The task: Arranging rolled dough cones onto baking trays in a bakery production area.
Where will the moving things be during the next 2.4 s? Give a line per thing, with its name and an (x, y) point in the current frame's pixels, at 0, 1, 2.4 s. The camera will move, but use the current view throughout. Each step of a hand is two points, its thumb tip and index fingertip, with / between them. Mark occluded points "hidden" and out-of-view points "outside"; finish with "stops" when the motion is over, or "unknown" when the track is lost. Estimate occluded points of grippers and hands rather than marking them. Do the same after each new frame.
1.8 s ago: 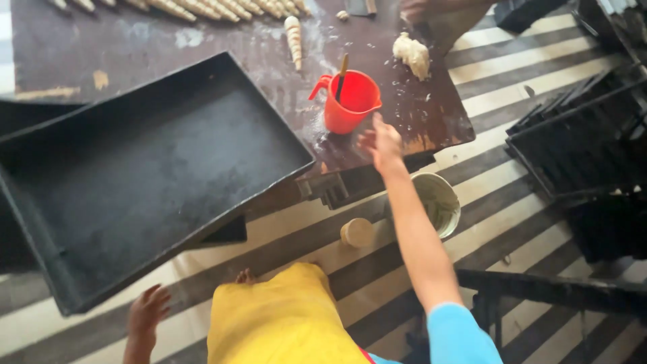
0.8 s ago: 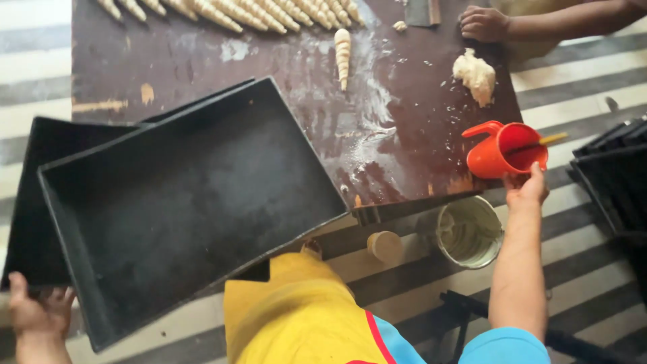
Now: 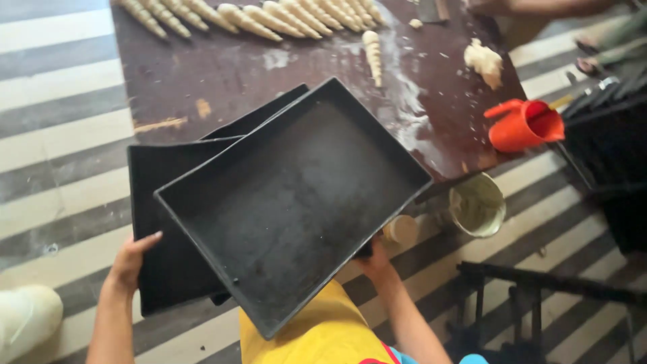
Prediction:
black baking tray: (293, 202) (348, 205) (190, 153)
black baking tray: (172, 227) (232, 224) (321, 206)
black baking tray: (265, 113) (276, 126) (317, 107)
left hand: (160, 238)/(167, 225) (208, 225)/(197, 201) (8, 115)/(70, 105)
right hand: (372, 229)/(353, 226) (438, 239)/(433, 231) (232, 228)/(248, 218)

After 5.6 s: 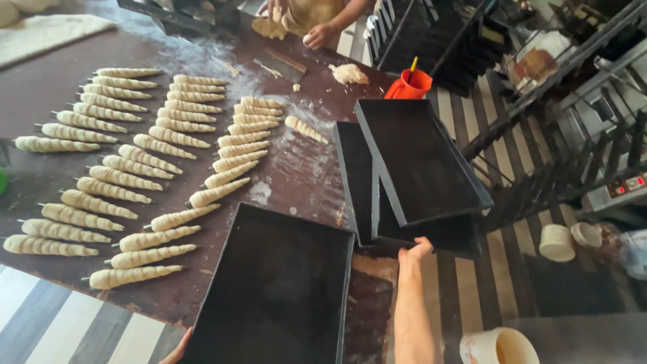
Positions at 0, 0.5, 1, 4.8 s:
black baking tray: hidden hidden (281, 274) (267, 290)
black baking tray: (425, 231) (422, 226) (420, 215) (420, 215)
right hand: (419, 235)/(418, 231) (429, 226)/(415, 224) (420, 245)/(417, 248) unknown

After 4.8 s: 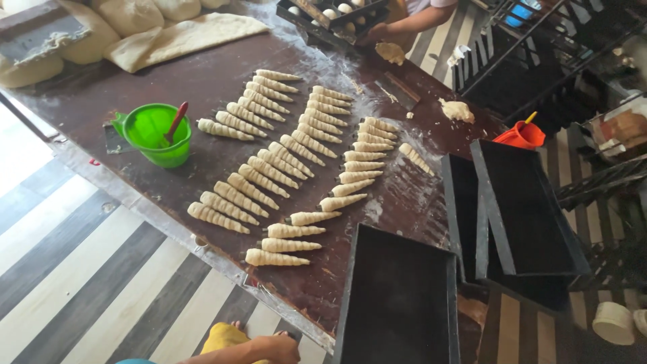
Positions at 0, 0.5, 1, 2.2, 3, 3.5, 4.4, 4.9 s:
black baking tray: (401, 303) (401, 303) (386, 294) (420, 325) stops
rolled dough cone: (275, 259) (275, 259) (275, 259) (303, 245) (382, 361) outside outside (356, 363)
left hand: (300, 361)/(294, 363) (280, 349)/(273, 349) (249, 331)/(246, 333) (243, 273)/(250, 265) (386, 307)/(390, 312) (382, 318)/(379, 320) (356, 320)/(359, 325) (366, 325)/(367, 327)

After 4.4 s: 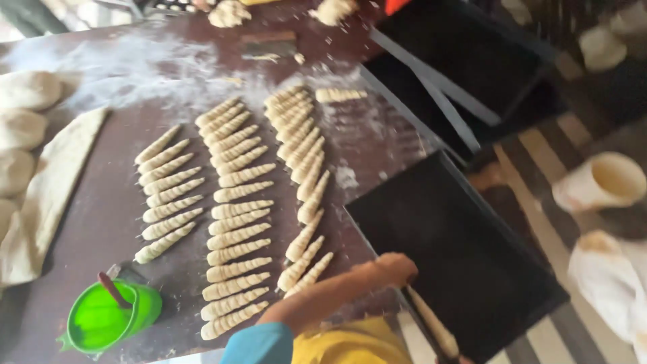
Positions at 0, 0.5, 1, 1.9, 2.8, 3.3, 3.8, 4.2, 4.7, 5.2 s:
rolled dough cone: (432, 322) (432, 311) (438, 327) (450, 299) stops
rolled dough cone: (308, 275) (308, 275) (308, 275) (330, 268) (440, 289) (458, 283) (464, 279) (476, 289) (451, 281) (451, 281)
rolled dough cone: (300, 264) (300, 264) (300, 264) (300, 264) (300, 264) (300, 264) (300, 264) (300, 264) (300, 264) (299, 241)
left hand: (405, 281)/(411, 281) (416, 284)/(418, 282) (416, 294)/(419, 283) (293, 341)/(294, 335) (408, 254)/(415, 254) (442, 246)/(439, 245) (444, 235)/(445, 234) (442, 248)/(450, 249) (370, 298)/(375, 293) (270, 308)/(269, 307)

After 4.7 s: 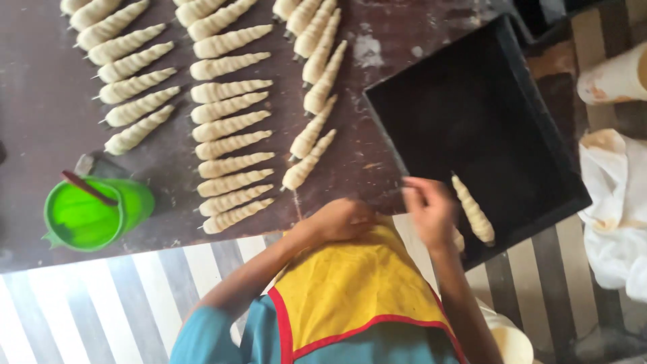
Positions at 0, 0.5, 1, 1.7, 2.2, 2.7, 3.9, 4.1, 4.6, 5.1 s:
rolled dough cone: (307, 162) (282, 159) (270, 191) (398, 196) (445, 187) (459, 186) (465, 191) stops
rolled dough cone: (312, 129) (312, 129) (312, 129) (312, 129) (312, 129) (312, 129) (295, 124) (295, 122) (386, 149) (479, 167)
left hand: (370, 227)/(374, 221) (254, 227)/(253, 226) (251, 187)/(258, 178) (371, 170)/(374, 170) (446, 145)/(442, 149) (454, 146)/(455, 145) (296, 205)/(296, 202) (277, 199)/(279, 193) (332, 152)/(337, 146) (455, 129)/(457, 130)
right hand: (409, 191)/(410, 182) (250, 210)/(254, 207) (284, 193)/(285, 186) (451, 219)/(445, 216) (478, 219)/(480, 225) (492, 215)/(492, 218) (274, 167)/(269, 165) (269, 168)/(271, 167) (430, 145)/(442, 142) (509, 196)/(500, 197)

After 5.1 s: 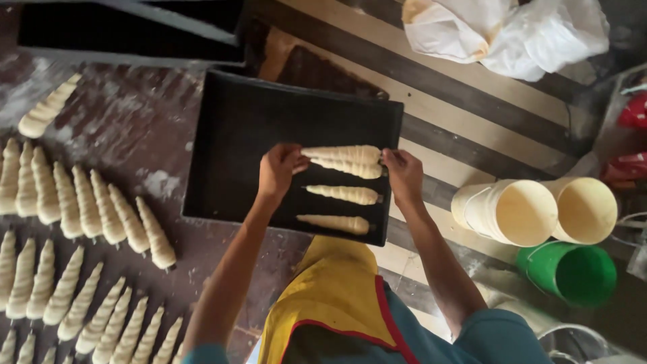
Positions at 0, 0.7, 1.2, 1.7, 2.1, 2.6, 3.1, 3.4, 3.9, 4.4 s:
rolled dough cone: (344, 154) (357, 131) (352, 129) (348, 145) stops
rolled dough cone: (156, 235) (156, 235) (156, 235) (156, 235) (149, 231) (160, 222) (156, 221) (155, 230) (259, 192) (261, 205)
left hand: (294, 152)/(299, 148) (319, 115)/(318, 114) (310, 119)/(311, 118) (274, 203)/(269, 192) (205, 321)/(208, 312) (193, 311)/(195, 301) (203, 318)/(204, 307) (161, 301)/(144, 290) (195, 216)/(197, 208) (218, 206)/(219, 205)
right hand: (383, 153)/(382, 157) (394, 129)/(405, 128) (385, 123)/(400, 122) (269, 177)/(265, 170) (163, 288)/(164, 287) (165, 275)/(167, 274) (166, 276)/(172, 269) (133, 236)/(138, 231) (289, 179)/(289, 182) (286, 206)/(287, 212)

